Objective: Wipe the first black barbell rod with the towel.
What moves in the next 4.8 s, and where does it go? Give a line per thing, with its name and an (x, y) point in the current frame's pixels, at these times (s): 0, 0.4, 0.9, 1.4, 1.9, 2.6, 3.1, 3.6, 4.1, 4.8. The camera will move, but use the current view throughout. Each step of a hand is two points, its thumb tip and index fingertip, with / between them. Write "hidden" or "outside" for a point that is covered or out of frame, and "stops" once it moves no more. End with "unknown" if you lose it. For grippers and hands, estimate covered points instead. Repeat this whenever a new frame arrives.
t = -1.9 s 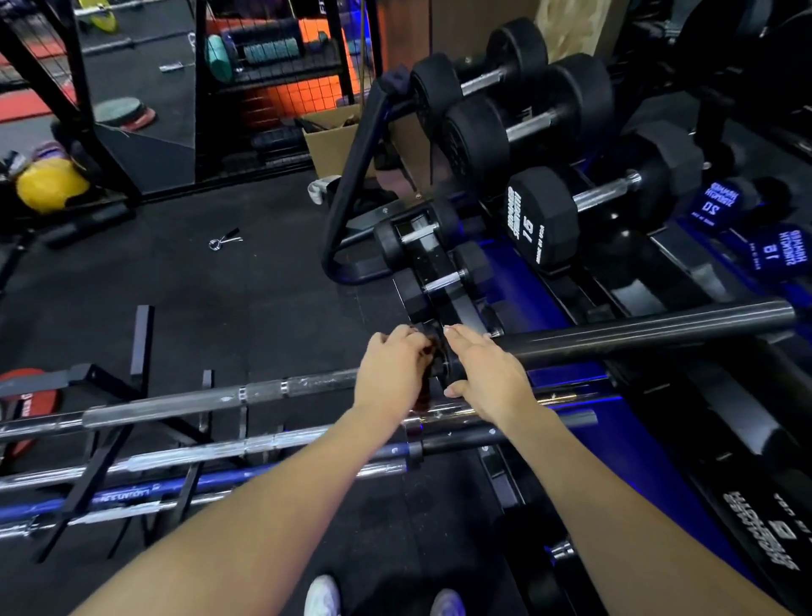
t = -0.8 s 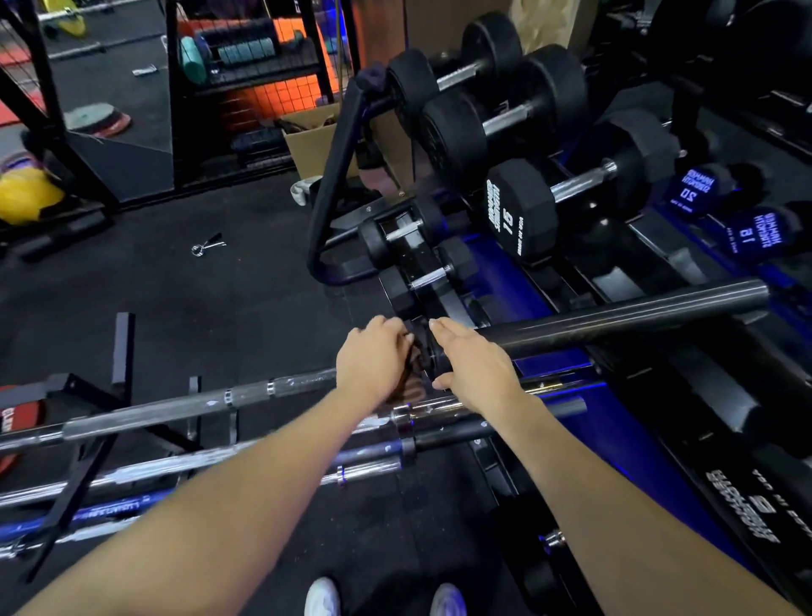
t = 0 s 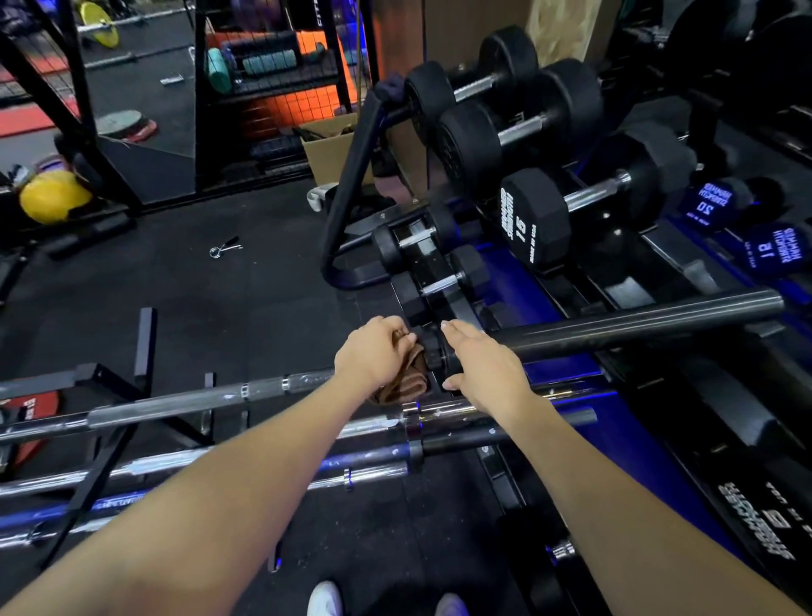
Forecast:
brown towel: (405, 375) (411, 380) (408, 384) (408, 346) (425, 371) (417, 369) (417, 371) (405, 346) (413, 378) (357, 346)
left hand: (413, 329)/(405, 337) (414, 332)/(405, 340) (411, 344)/(401, 353) (410, 372)/(413, 356) (427, 353)/(411, 354) (411, 327)/(405, 336) (421, 347)/(404, 349) (418, 356)/(404, 359) (418, 346)/(402, 348) (345, 300)/(346, 316)
right hand: (444, 379)/(442, 314) (443, 379)/(442, 315) (442, 378)/(442, 316) (444, 375)/(442, 313) (441, 378)/(441, 315) (443, 378)/(442, 315) (433, 351)/(439, 298) (435, 348)/(440, 306) (433, 347)/(437, 310) (370, 336)/(374, 314)

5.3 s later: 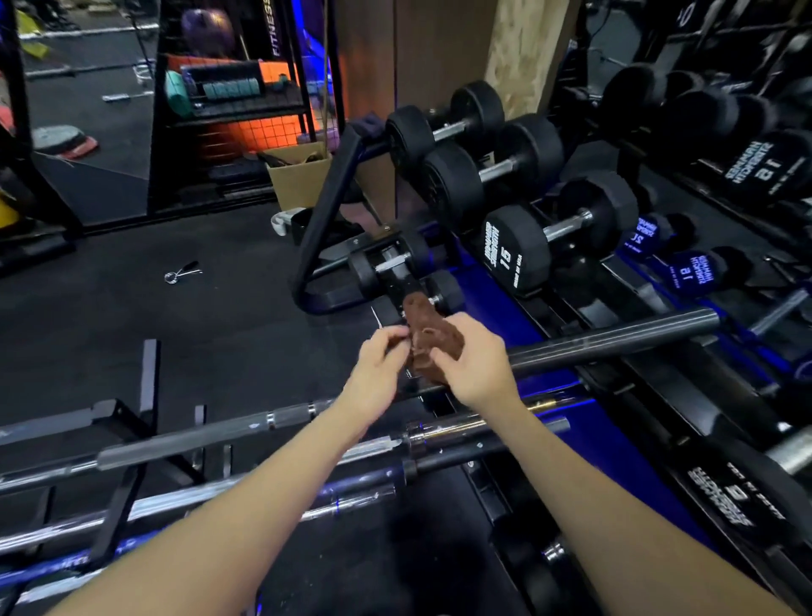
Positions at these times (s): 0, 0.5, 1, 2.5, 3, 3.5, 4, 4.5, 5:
brown towel: (429, 337) (419, 363) (422, 360) (441, 355) (423, 376) (392, 388) (415, 381) (416, 376) (411, 372)
left hand: (408, 341)/(415, 337) (355, 402)/(356, 378) (357, 402)/(357, 378) (355, 408)/(353, 387) (352, 406)/(348, 385) (356, 407)/(354, 387) stops
right hand: (436, 349)/(437, 329) (396, 392)/(415, 381) (401, 396)/(414, 385) (441, 378)/(443, 355) (391, 394)/(397, 371) (394, 390)/(408, 380) (386, 390)/(395, 383) (382, 396)/(391, 380) (391, 405)/(394, 388)

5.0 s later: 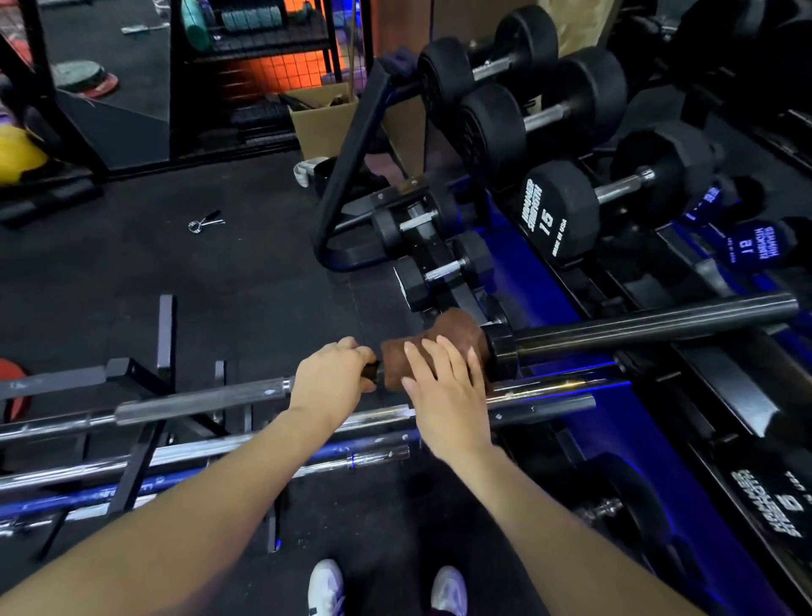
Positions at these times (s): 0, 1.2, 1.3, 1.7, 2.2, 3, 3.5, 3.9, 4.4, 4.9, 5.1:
brown towel: (434, 347) (417, 370) (421, 375) (423, 362) (421, 359) (410, 372) (410, 370) (413, 377) (388, 374) (383, 371) (382, 366)
left hand: (375, 377)/(374, 355) (346, 385)/(345, 362) (346, 383)/(346, 361) (346, 382)/(346, 357) (347, 382)/(347, 357) (346, 384)/(346, 361) (346, 385)/(345, 366) (341, 380)/(341, 356) (310, 384)/(311, 363) stops
right hand: (410, 382)/(415, 362) (399, 349)/(425, 358) (405, 319)/(423, 339) (394, 359)/(420, 363) (386, 359)/(409, 362) (382, 330)/(402, 354) (382, 353)/(393, 369) (385, 325)/(391, 348) (356, 345)/(368, 358) (343, 362)/(352, 360) (341, 367)/(351, 361)

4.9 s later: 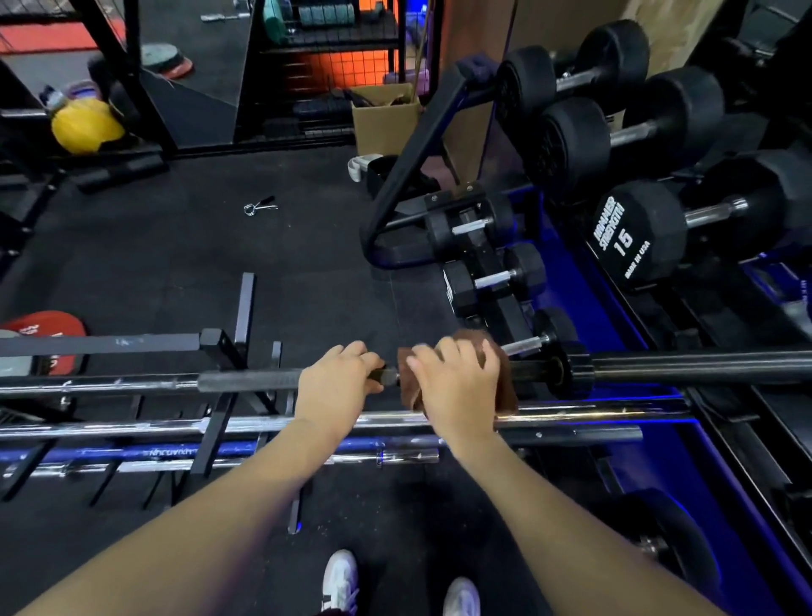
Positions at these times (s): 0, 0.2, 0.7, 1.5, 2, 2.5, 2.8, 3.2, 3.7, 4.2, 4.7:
brown towel: (454, 371) (453, 366) (446, 369) (498, 367) (435, 366) (435, 375) (435, 374) (442, 373) (444, 376) (438, 376) (417, 379)
left hand: (383, 374)/(382, 357) (383, 371)/(382, 356) (380, 369)/(379, 359) (384, 372)/(385, 350) (376, 371)/(375, 363) (381, 373)/(384, 355) (378, 370)/(383, 352) (379, 370)/(382, 353) (381, 370)/(383, 351) (382, 371)/(382, 355) (329, 374)/(327, 354)
right hand: (418, 356)/(423, 356) (415, 361)/(422, 356) (405, 346)/(415, 353) (471, 344)/(478, 356) (395, 364)/(404, 363) (424, 342)/(436, 352) (430, 331)/(444, 349) (445, 333)/(457, 357) (444, 330)/(447, 349) (414, 344)/(422, 361) (392, 335)/(396, 355)

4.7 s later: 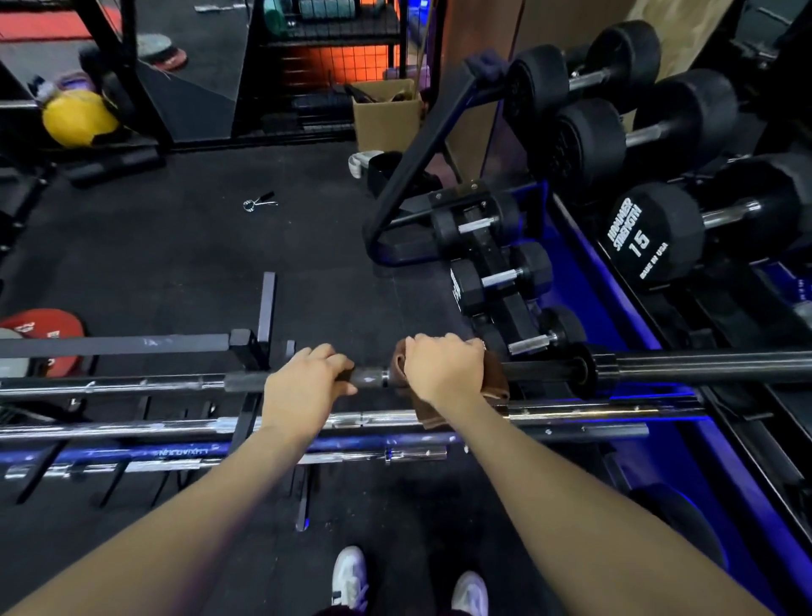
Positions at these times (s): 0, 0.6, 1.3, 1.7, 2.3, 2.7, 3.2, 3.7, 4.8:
brown towel: (444, 381) (431, 367) (430, 367) (401, 375) (384, 379) (376, 374) (381, 375) (384, 376) (381, 365)
left hand: (357, 377)/(354, 357) (359, 378)/(356, 356) (356, 375)/(353, 357) (314, 393)/(317, 358) (322, 379)/(324, 358) (317, 382)/(319, 363) (315, 373)/(323, 351) (317, 381)/(319, 363) (317, 375)/(322, 352)
right hand: (419, 338)/(422, 357) (392, 368)/(401, 371) (391, 354)/(402, 359) (401, 384)/(409, 349) (364, 387)/(380, 356) (358, 362)/(369, 356) (367, 341)/(380, 359) (358, 346)/(372, 364) (353, 387)/(361, 363)

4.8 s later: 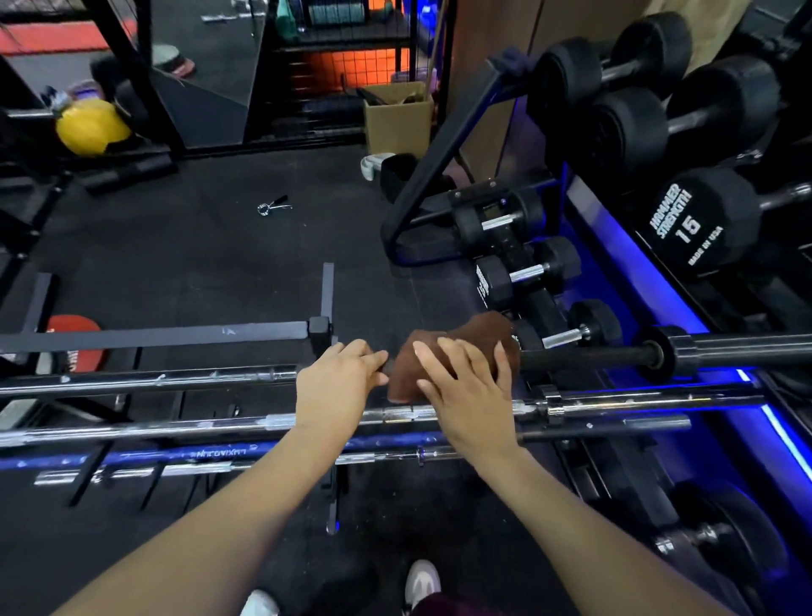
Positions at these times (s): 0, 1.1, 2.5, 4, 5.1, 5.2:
brown towel: (450, 352) (436, 356) (442, 359) (384, 370) (344, 367) (360, 370)
left hand: (386, 363)/(388, 340) (339, 395)/(344, 362) (331, 396)/(343, 358) (337, 402)/(348, 367) (326, 401)/(300, 362) (327, 399)/(303, 360)
right hand: (425, 374)/(427, 350) (411, 362)/(415, 356) (420, 357)/(437, 353) (371, 374)/(386, 350) (333, 358)/(358, 349) (342, 335)/(358, 338)

